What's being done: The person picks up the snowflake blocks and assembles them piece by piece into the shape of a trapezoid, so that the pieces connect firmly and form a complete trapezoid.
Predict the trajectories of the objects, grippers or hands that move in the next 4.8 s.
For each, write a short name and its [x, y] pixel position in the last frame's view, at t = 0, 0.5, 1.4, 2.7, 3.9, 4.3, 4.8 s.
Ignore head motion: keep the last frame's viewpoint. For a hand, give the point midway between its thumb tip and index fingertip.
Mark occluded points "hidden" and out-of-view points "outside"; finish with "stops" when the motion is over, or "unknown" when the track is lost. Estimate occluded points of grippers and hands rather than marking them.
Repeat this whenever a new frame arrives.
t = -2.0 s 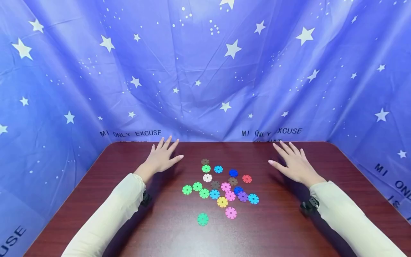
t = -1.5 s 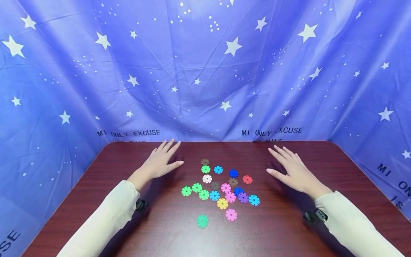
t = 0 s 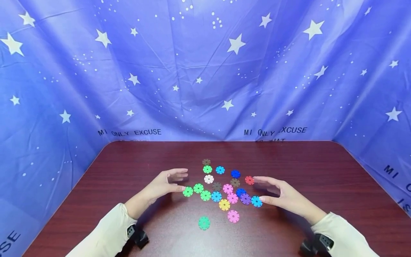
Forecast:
light blue snowflake block: [257, 202] [257, 202] [257, 202] [258, 201] [248, 185] [238, 179] [230, 177]
light green snowflake block: [187, 192] [187, 192] [187, 192] [187, 193] [193, 184] [207, 177] [219, 176]
left hand: [189, 180] [189, 187] [189, 193] [191, 194] [194, 182] [209, 175] [221, 175]
right hand: [261, 189] [257, 198] [259, 201] [260, 203] [251, 185] [241, 179] [235, 178]

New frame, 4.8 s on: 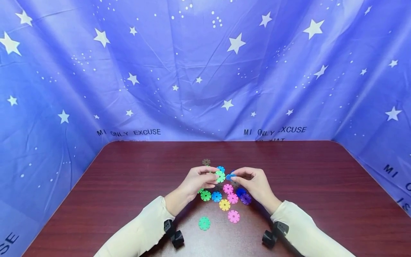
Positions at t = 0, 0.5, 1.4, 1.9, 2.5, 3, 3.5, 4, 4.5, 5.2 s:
light blue snowflake block: [231, 177] [231, 177] [233, 178] [239, 177] [238, 178] [238, 178] [238, 175] [235, 174] stops
light green snowflake block: [220, 176] [222, 177] [224, 178] [231, 178] [230, 179] [229, 178] stops
light green snowflake block: [201, 191] [201, 191] [201, 191] [201, 191] [198, 188] [193, 185] [200, 177] [212, 172] [217, 174] [220, 174]
left hand: [221, 175] [224, 175] [219, 175] [201, 184] [203, 189] [200, 189] [205, 178] [215, 172] [220, 174] [225, 176]

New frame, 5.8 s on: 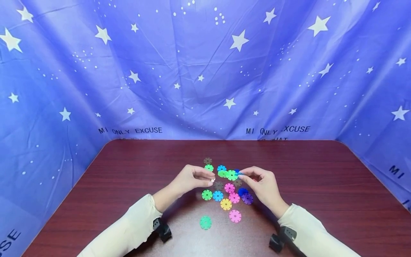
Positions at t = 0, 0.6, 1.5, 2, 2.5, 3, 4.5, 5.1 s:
light blue snowflake block: [240, 173] [246, 177] [242, 176] [241, 177] [242, 176] [242, 176] [253, 181] [255, 184]
light green snowflake block: [232, 175] [237, 178] [234, 178] [234, 178] [234, 177] [235, 176] hidden [248, 182]
light green snowflake block: [223, 173] [227, 177] [225, 176] [224, 176] [225, 175] [226, 175] [236, 180] [238, 182]
light green snowflake block: [207, 194] [207, 194] [202, 192] [206, 182] [214, 176] [217, 176] [227, 181] [229, 182]
left hand: [216, 181] [211, 194] [209, 195] [209, 182] [216, 174] [219, 174] [229, 179] [212, 214]

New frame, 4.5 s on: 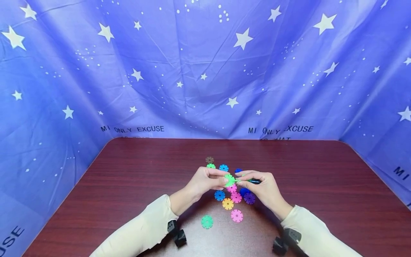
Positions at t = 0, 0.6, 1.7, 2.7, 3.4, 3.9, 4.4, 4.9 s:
light blue snowflake block: [256, 181] [258, 184] [255, 184] [254, 183] [254, 183] [255, 184] [254, 194] [253, 203]
light green snowflake block: hidden [250, 182] [248, 182] [246, 181] hidden hidden hidden [247, 198]
light green snowflake block: [238, 180] [241, 181] [239, 182] [237, 180] [237, 180] [239, 181] [238, 183] [240, 192]
teal green snowflake block: [207, 222] [207, 222] [205, 216] [216, 180] [220, 177] [223, 180] [221, 176] [226, 182]
left hand: [231, 179] [214, 213] [211, 219] [219, 179] [223, 178] [225, 180] [223, 176] [223, 176]

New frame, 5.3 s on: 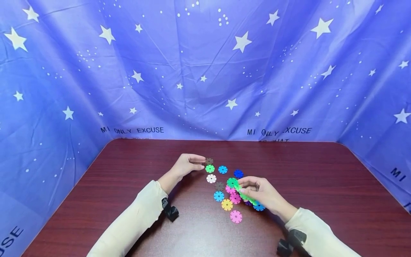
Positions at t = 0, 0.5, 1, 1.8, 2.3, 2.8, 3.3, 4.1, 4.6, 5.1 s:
light blue snowflake block: [259, 206] [257, 209] [257, 208] [257, 213] [259, 215] [261, 216] [259, 217] [258, 218] [253, 224] [260, 222]
light green snowflake block: [252, 201] [251, 202] [251, 202] [252, 206] [252, 208] [254, 210] [253, 210] [252, 210] [249, 214] [255, 214]
light green snowflake block: [245, 196] [245, 195] [246, 195] [246, 198] [246, 201] [247, 202] [246, 202] [245, 201] [245, 206] [251, 205]
light green snowflake block: [238, 188] [239, 189] [240, 188] [240, 190] [239, 193] [240, 194] [239, 194] [239, 193] [241, 197] [246, 197]
teal green snowflake block: [232, 183] [234, 184] [235, 182] [235, 184] [233, 186] [233, 188] [233, 186] [233, 186] [237, 189] [241, 190]
brown snowflake block: [209, 161] [209, 161] [209, 160] [206, 168] [218, 180] [224, 186] [225, 186] [227, 184] [233, 183] [237, 182]
left hand: [207, 164] [212, 159] [213, 162] [210, 171] [220, 181] [226, 187] [227, 188] [230, 187] [220, 178] [212, 169]

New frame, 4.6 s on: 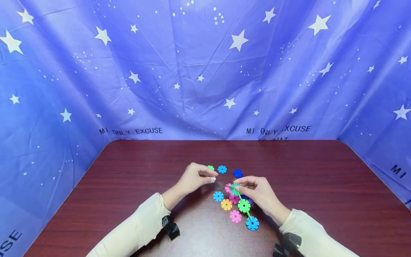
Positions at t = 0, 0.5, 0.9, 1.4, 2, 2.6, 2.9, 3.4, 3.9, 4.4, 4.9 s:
light blue snowflake block: [252, 223] [260, 222] [259, 222] [258, 221] [258, 221] [258, 222] [258, 221] [256, 227] [260, 222] stops
light green snowflake block: [248, 214] [254, 213] [255, 213] [254, 212] [254, 213] [254, 213] [253, 213] [252, 217] [255, 214] stops
light green snowflake block: [210, 168] [210, 168] [208, 169] [196, 172] [216, 185] [221, 183] [222, 184] [222, 185] [223, 186] stops
left hand: [219, 178] [211, 169] [212, 170] [203, 172] [221, 183] [227, 181] [228, 182] stops

